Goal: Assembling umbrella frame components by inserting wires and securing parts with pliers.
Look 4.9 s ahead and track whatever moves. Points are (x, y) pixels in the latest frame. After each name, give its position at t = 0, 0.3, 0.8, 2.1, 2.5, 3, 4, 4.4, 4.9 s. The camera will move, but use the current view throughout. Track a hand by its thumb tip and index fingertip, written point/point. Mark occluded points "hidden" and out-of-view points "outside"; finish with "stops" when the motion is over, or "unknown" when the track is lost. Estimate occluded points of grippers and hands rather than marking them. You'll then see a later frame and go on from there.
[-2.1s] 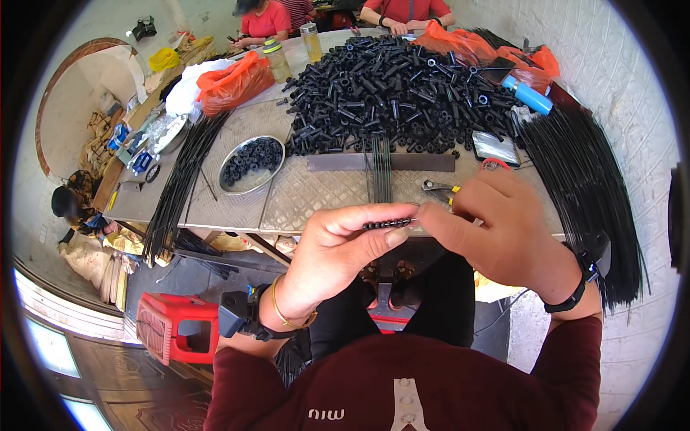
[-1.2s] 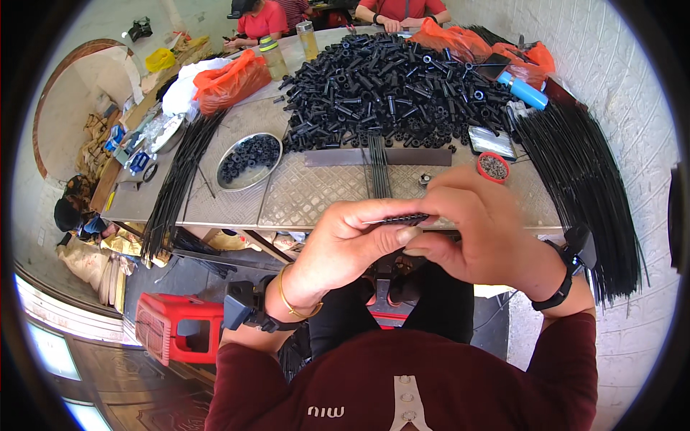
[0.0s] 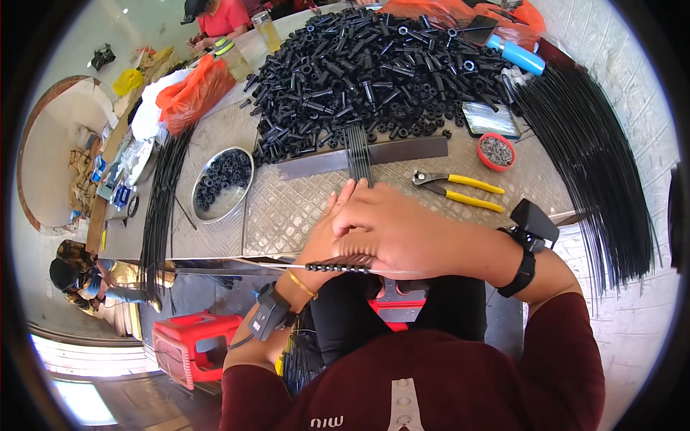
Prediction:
bundle of black umbrella ribs: (362, 181) (361, 209) (375, 241) (366, 241) (370, 261) (370, 267) stops
thin silver tie wire: (302, 266) (321, 288) (409, 340) (318, 304) (372, 389) hidden hidden hidden hidden
thin straight metal pin: hidden hidden hidden hidden hidden (364, 139) (358, 139) (355, 139) (350, 139)
left hand: (377, 259)/(376, 216) (369, 238)/(372, 207) (381, 243)/(381, 201) (381, 255)/(373, 199) (378, 252)/(377, 209) (385, 264)/(379, 218) unknown
right hand: (354, 269)/(343, 255) (381, 270)/(349, 235) (362, 112)/(353, 114) (494, 114)/(494, 111) (427, 127)/(421, 123) (392, 140)/(382, 138) (377, 140)/(372, 140) (376, 141)/(374, 142) (369, 140)/(367, 140)

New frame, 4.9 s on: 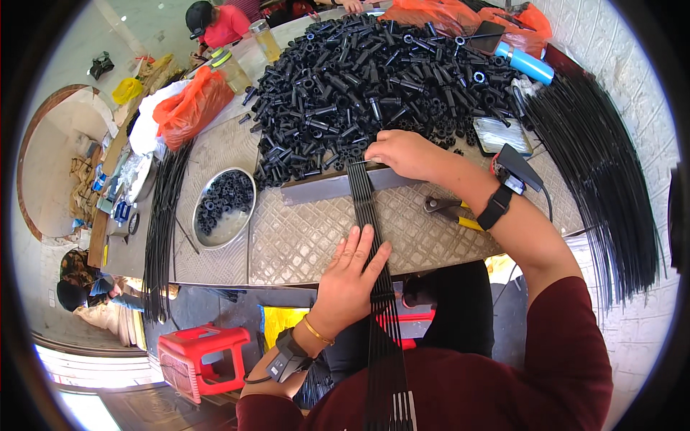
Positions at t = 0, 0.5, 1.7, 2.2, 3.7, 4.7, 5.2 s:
bundle of black umbrella ribs: (383, 295) hidden (383, 297) (381, 297) (378, 309) (383, 310) (384, 309)
right hand: (377, 160)/(375, 160) (370, 161)/(368, 157) (377, 160)/(376, 158) (506, 144)/(505, 141) (502, 135)/(505, 132) (393, 162)/(387, 161) (386, 164)/(378, 163)

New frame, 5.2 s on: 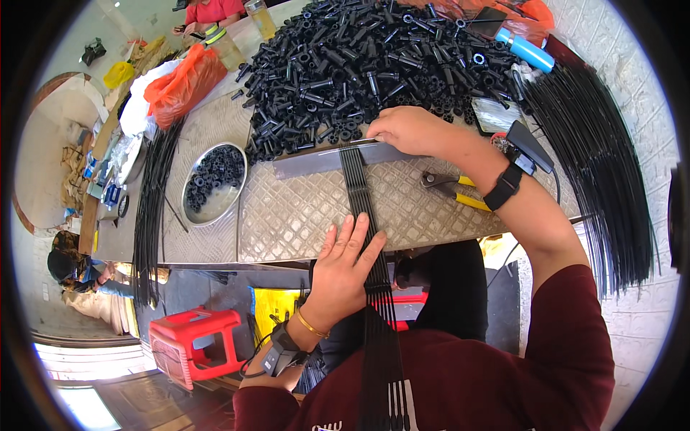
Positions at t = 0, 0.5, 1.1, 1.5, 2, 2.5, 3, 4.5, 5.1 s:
bundle of black umbrella ribs: (378, 288) (378, 287) (378, 286) (379, 285) (379, 288) (387, 284) (369, 214) (546, 307) (388, 317)
thin silver tie wire: hidden hidden hidden hidden hidden (415, 360) (396, 280) hidden (398, 286)
thin straight metal pin: (360, 142) (349, 144) (346, 145) (341, 145) (343, 148) (345, 134) hidden hidden hidden
right hand: (381, 138)/(373, 137) (375, 138)/(367, 138) (372, 139)/(364, 139) (360, 138)/(357, 136) (365, 140)/(364, 137) (405, 313)/(360, 267) (374, 287)/(366, 278) (390, 411)/(395, 413) (382, 330)/(369, 324)

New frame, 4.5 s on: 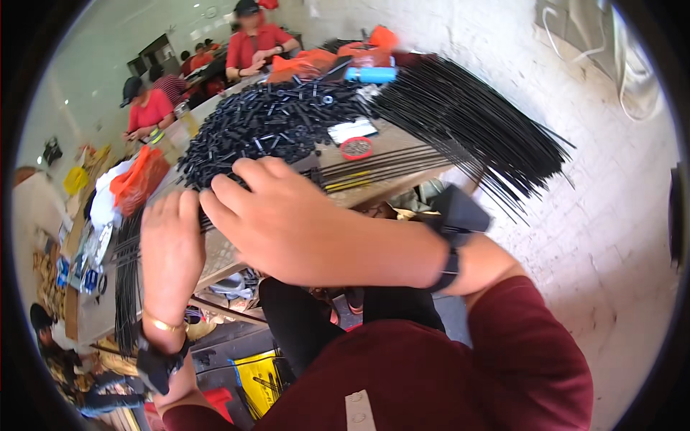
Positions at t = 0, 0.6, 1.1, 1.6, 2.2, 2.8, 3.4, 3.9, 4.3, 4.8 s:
bundle of black umbrella ribs: (329, 178) (267, 247) (321, 249) (314, 254) (317, 258) (335, 308) (325, 292) (329, 294) (345, 289) (342, 281)
thin silver tie wire: hidden (264, 222) (320, 244) hidden hidden (293, 242) (295, 232) (307, 233) (327, 235) (328, 232)
left hand: (187, 223)/(190, 206) (256, 256)/(261, 228) (328, 245)/(339, 244) (321, 247)/(332, 248) (330, 253)/(339, 252) (306, 236)/(322, 241) (297, 233)/(305, 234) (306, 236)/(313, 237) (228, 184)/(228, 177) (221, 173)/(220, 167)
right hand: (244, 254)/(226, 219) (279, 273)/(275, 279) (323, 204)/(310, 198) (317, 188)/(303, 188) (306, 223)/(306, 224) (319, 223)/(321, 225) (313, 215)/(313, 218) (314, 262)/(309, 261) (331, 258)/(325, 264) (332, 254)/(325, 259)

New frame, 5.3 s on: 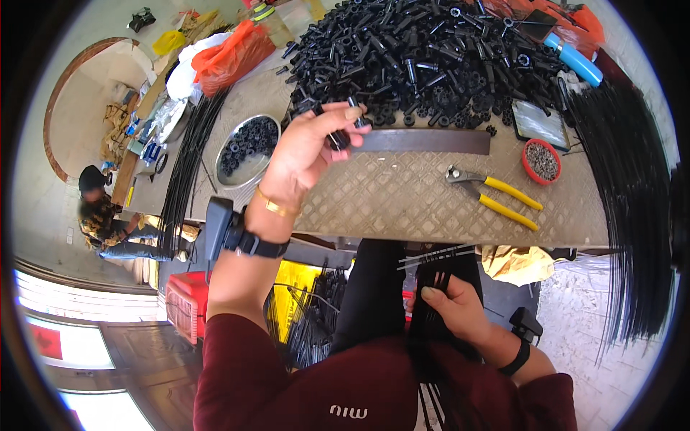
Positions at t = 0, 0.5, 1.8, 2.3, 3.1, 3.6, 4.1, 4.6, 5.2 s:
bundle of black umbrella ribs: (425, 339) (412, 346) (411, 345) (411, 342) (411, 342) (410, 337) (406, 340) stops
thin silver tie wire: (433, 253) (407, 236) (399, 253) (393, 249) (401, 253) (406, 251) (389, 251) (393, 246) (382, 260)
slim black plastic notch piece: (357, 112) (374, 234) (381, 250) (382, 243) (393, 248) (398, 247) (381, 242) (385, 252) (377, 261)
black plastic umbrella runner: (334, 134) (346, 245) (339, 252) (344, 247) (352, 244) (363, 250) (363, 203) (373, 222) (362, 234)
left hand: (355, 111)/(357, 110) (372, 240)/(380, 228) (380, 276)/(382, 235) (383, 267)/(379, 230) (385, 275)/(389, 247) (387, 272)/(395, 240) (367, 200)/(383, 188) (378, 231)/(390, 218) (368, 252)/(383, 226)
right hand: (425, 291)/(418, 291) (401, 284)/(397, 287) (398, 291)/(392, 290) (397, 287)/(393, 287) (404, 277)/(391, 266) (407, 275)/(395, 265) (392, 275)/(384, 266) (394, 271)/(387, 266) (391, 282)/(380, 271)

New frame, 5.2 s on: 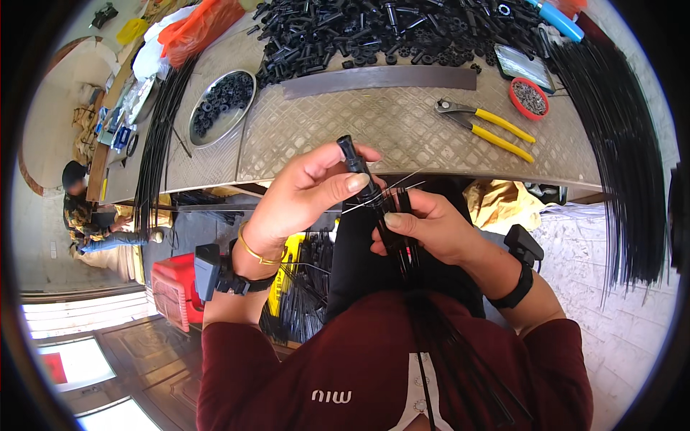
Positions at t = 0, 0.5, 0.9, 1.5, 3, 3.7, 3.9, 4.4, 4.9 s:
bundle of black umbrella ribs: (414, 286) (416, 285) (420, 285) (420, 273) (376, 249) (374, 252) (370, 249) (373, 251) (367, 248)
thin silver tie wire: (379, 194) (385, 195) (389, 194) (396, 198) (388, 188) (370, 189) (371, 189) (362, 194) (355, 189)
black plastic umbrella runner: (356, 165) (357, 172) (353, 172) (357, 179) (355, 154) (331, 170) (330, 164) (327, 177) (324, 168)
left hand: (365, 181)/(378, 156) (379, 215)/(320, 123) (375, 218)/(353, 156) (382, 225)/(371, 190) (376, 194)/(368, 182) (345, 193)/(347, 175) (361, 204)/(350, 175) (353, 219)/(348, 182) (348, 205)/(347, 178)
right hand: (391, 219)/(376, 210) (388, 222)/(372, 214) (387, 221)/(378, 216) (388, 224)/(381, 226) (380, 211)/(376, 181) (365, 217)/(369, 217) (371, 218)/(371, 213) (360, 224)/(368, 222) (353, 214)/(365, 213)

